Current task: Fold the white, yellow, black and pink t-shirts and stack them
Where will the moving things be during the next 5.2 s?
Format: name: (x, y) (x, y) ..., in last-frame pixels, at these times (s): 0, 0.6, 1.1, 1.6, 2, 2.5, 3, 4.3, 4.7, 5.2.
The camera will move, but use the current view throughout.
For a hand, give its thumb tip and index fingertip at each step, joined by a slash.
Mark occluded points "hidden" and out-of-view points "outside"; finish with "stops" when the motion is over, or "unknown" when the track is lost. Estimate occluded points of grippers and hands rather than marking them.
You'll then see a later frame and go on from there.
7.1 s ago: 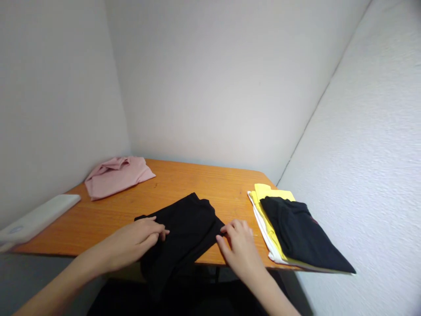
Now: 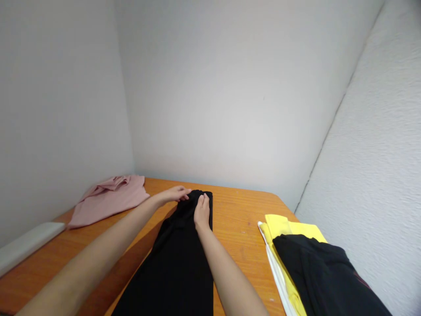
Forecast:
black t-shirt: (181, 255) (180, 260) (181, 264) (182, 262) (183, 265) (182, 264) (182, 270) (177, 299) (194, 252) (189, 285)
right hand: (201, 198)/(203, 195) (186, 202)/(187, 200) (192, 207)/(190, 200) (190, 200)/(186, 195) (188, 197)/(188, 190) (183, 209)/(184, 200) (184, 213)/(186, 202) outside (212, 258)/(227, 268) (222, 311)/(224, 272)

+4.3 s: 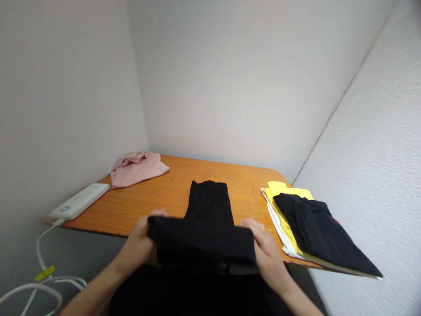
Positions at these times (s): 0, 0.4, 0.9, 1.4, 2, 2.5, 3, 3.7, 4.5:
black t-shirt: (205, 226) (212, 206) (223, 222) (343, 182) (324, 208) (335, 241) stops
pink t-shirt: (137, 169) (137, 169) (137, 169) (137, 169) (137, 169) (137, 169) (158, 184) (168, 218) (160, 226)
left hand: (169, 218)/(170, 224) (196, 203)/(191, 191) (195, 267)/(207, 239) (263, 193)/(273, 176) (332, 259)/(323, 229) (194, 187)/(190, 179) (190, 205)/(185, 203) (169, 227)/(164, 238) (179, 228)/(176, 239)
right hand: (245, 229)/(237, 234) (227, 205)/(237, 213) (237, 229)/(238, 211) (310, 171)/(297, 151) (312, 208)/(309, 195) (322, 211)/(311, 203) (323, 208)/(311, 197) unknown

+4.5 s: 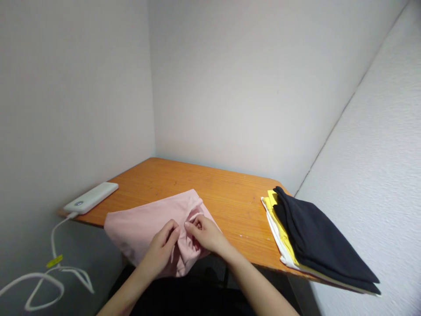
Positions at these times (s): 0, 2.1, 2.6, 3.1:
pink t-shirt: (161, 228) (229, 180) (207, 201) (195, 212)
left hand: (181, 228)/(178, 239) (112, 155)/(56, 110) unknown

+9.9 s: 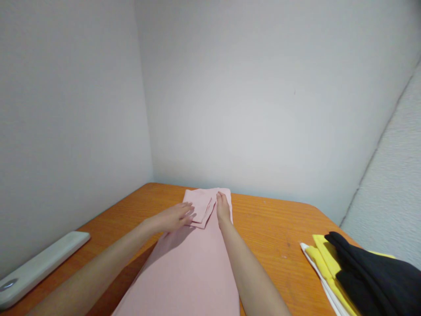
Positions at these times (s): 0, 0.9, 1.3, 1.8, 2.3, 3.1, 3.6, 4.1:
pink t-shirt: (194, 259) outside outside outside outside outside (363, 191) outside
left hand: (195, 220)/(196, 211) outside outside unknown
right hand: (217, 196)/(216, 190) outside outside unknown

